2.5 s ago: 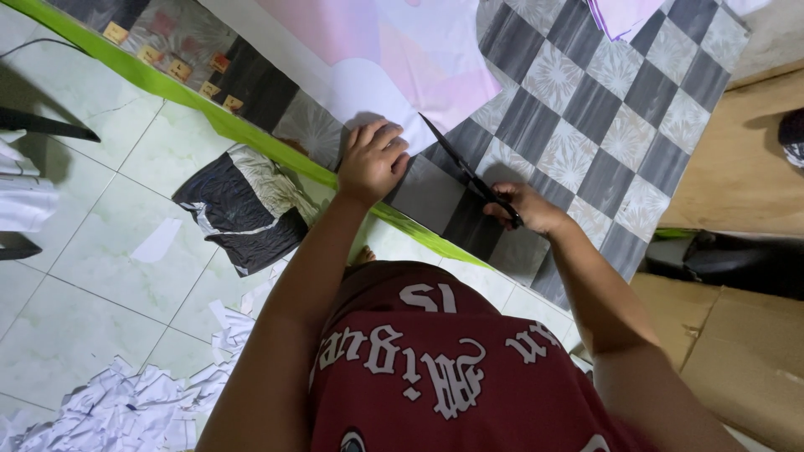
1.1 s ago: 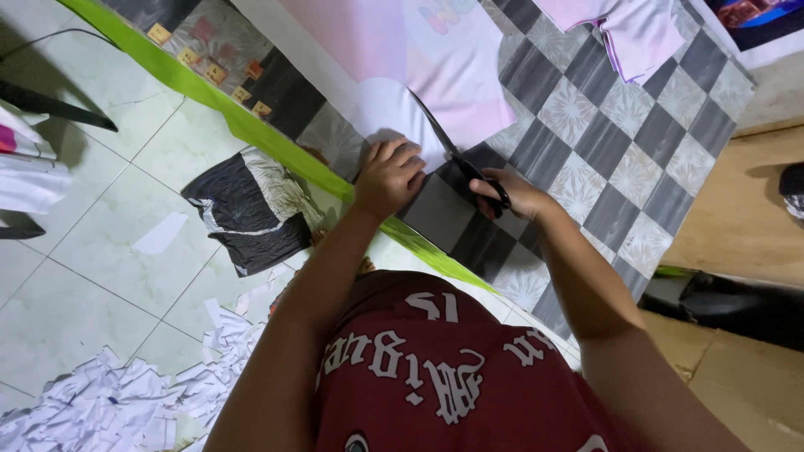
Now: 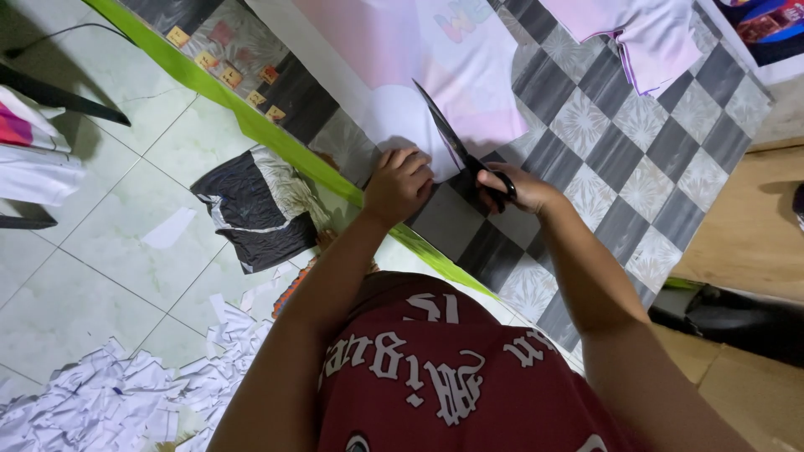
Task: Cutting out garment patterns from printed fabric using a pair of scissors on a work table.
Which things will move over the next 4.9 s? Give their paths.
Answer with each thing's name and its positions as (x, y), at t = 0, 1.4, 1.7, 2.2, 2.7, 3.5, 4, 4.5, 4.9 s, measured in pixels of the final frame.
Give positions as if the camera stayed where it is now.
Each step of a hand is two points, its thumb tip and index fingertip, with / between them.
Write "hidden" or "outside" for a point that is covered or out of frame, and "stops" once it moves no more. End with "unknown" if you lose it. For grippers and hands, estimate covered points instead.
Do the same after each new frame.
black-handled scissors: (467, 158) (472, 125) (469, 117) (473, 101) (480, 90) (474, 74) (461, 71) (458, 64) (455, 57)
pink and lilac printed fabric panel: (408, 60) (395, 43) (389, 40) (396, 32) (418, 11) (432, 8) (427, 8) stops
small white fabric offcut: hidden (401, 132) (402, 130) (403, 123) (407, 118) stops
left hand: (431, 177)/(428, 175) (433, 172)/(429, 169) (433, 173)/(429, 169) (434, 169)/(427, 165) (438, 167)/(432, 161) stops
right hand: (472, 171)/(476, 186) (483, 146)/(486, 144) (478, 136)/(482, 141) (489, 123)/(506, 124) (502, 103)/(510, 106) (504, 92)/(516, 90) (494, 85)/(494, 86) (491, 81)/(494, 74) (491, 66)/(494, 56)

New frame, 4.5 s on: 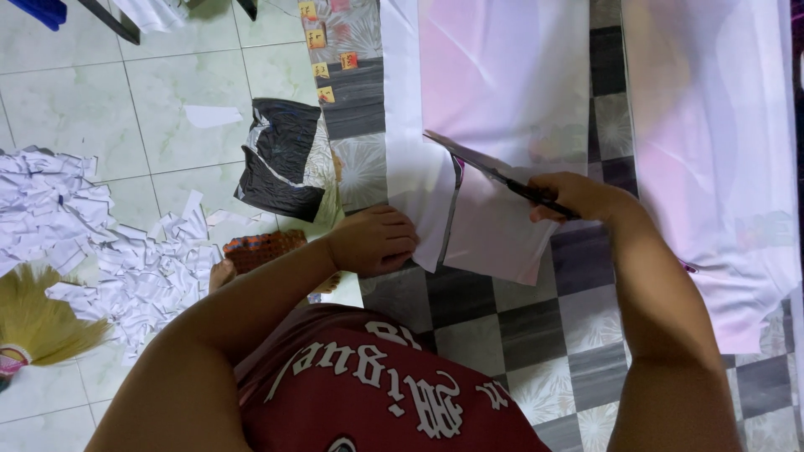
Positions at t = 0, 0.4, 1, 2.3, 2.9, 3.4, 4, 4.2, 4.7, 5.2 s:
black-handled scissors: (507, 181) (511, 173) (515, 151) (450, 142) (502, 199) (488, 235) (411, 237) (413, 222) (415, 212) (404, 210)
pink and lilac printed fabric panel: (492, 110) (493, 110) (494, 106) (471, 85) (443, 128) (443, 128) (440, 76) (431, 62) (433, 46) (437, 45)
small white fabric offcut: (421, 195) (420, 194) (420, 192) (409, 187) (189, 259) hidden hidden hidden hidden hidden
left hand: (413, 256)/(410, 248) (413, 256)/(411, 246) (410, 249)/(410, 245) (409, 252)/(403, 242) (184, 277)/(189, 266) (266, 173)/(275, 152) (392, 138)/(384, 140) (389, 135)/(382, 134) (390, 127)/(376, 126) (398, 125)/(386, 123)
right hand: (524, 219)/(533, 215) (534, 207)/(546, 200) (553, 184)/(552, 172) (483, 183)/(493, 157) (482, 257)/(505, 237) (466, 297)/(493, 286) (397, 272)/(406, 277) (401, 257)/(409, 265) (395, 240)/(409, 252) (387, 238)/(398, 255)

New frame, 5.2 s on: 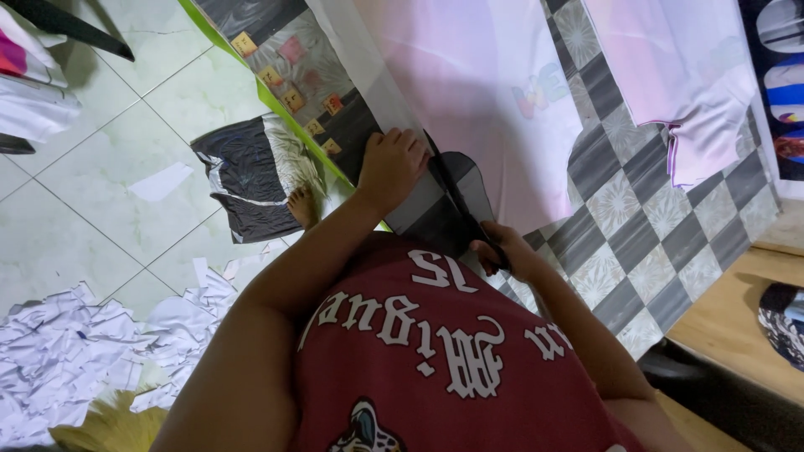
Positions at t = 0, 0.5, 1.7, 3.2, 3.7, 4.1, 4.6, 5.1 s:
black-handled scissors: (465, 211) (459, 200) (437, 151) (409, 87) (406, 87) (386, 54) (375, 30) (371, 20)
pink and lilac printed fabric panel: (471, 85) (470, 81) (453, 55) (439, 14) outside outside outside outside
left hand: (433, 148)/(419, 150) (436, 151)/(419, 149) (430, 151)/(417, 151) (421, 161)/(418, 151) (421, 156)/(414, 155) (418, 157)/(409, 154) (418, 162)/(409, 158) (419, 166)/(411, 157)
right hand: (466, 243)/(479, 249) (463, 232)/(475, 239) (435, 181)/(450, 196) (401, 110)/(419, 137) (403, 118)/(424, 129) (373, 78)/(404, 105) (372, 56)/(393, 84) (364, 46)/(393, 67)

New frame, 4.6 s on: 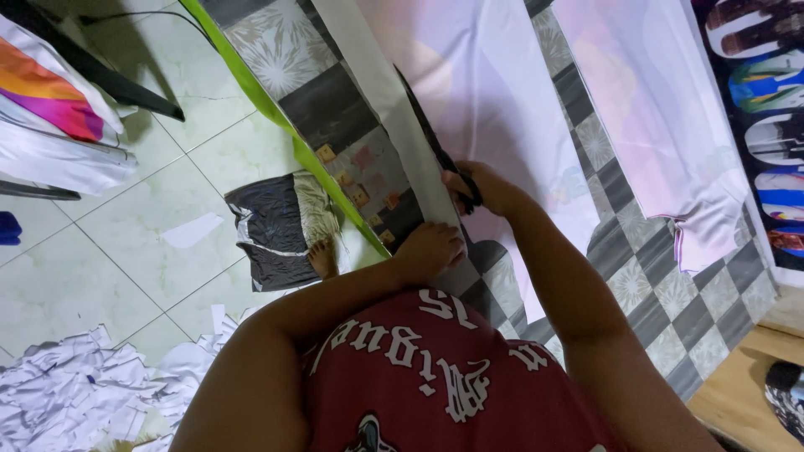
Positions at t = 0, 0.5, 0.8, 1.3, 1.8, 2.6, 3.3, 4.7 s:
black-handled scissors: (440, 151) (440, 147) (482, 167) (578, 224) (622, 317) (443, 192) (475, 259) (406, 6)
pink and lilac printed fabric panel: (484, 118) (473, 114) (497, 113) (511, 112) (553, 213) (560, 175) (541, 160) (541, 90)
left hand: (465, 254)/(455, 248) (463, 255)/(455, 245) (464, 246)/(455, 236) (452, 1)/outside (516, 127)/(541, 98) (437, 126)/(475, 122) (436, 108)/(467, 107) (472, 91)/(476, 92)
right hand: (437, 172)/(450, 191) (433, 167)/(453, 181) (475, 204)/(492, 206) (539, 242)/(570, 249) (589, 337)/(617, 340) (403, 211)/(451, 219) (436, 259)/(469, 279) outside

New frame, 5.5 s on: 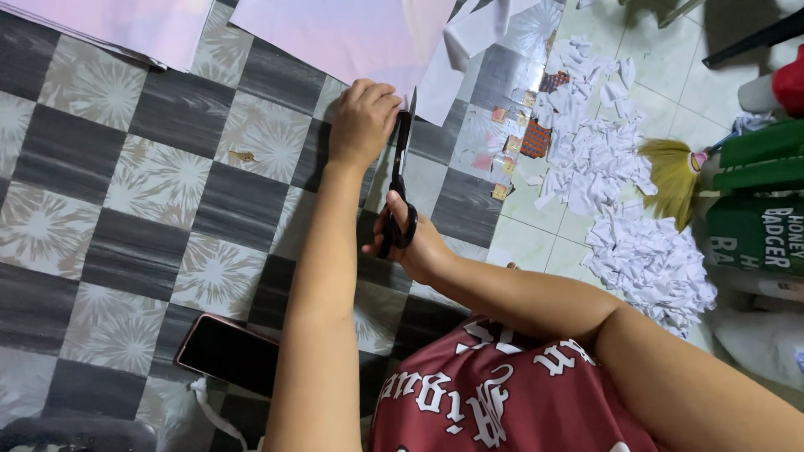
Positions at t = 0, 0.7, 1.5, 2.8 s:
black-handled scissors: (400, 173) (397, 174) (405, 153) (412, 128)
right hand: (393, 193)/(382, 217) (391, 192)/(376, 219) (398, 172)/(384, 198) (402, 146)/(391, 173)

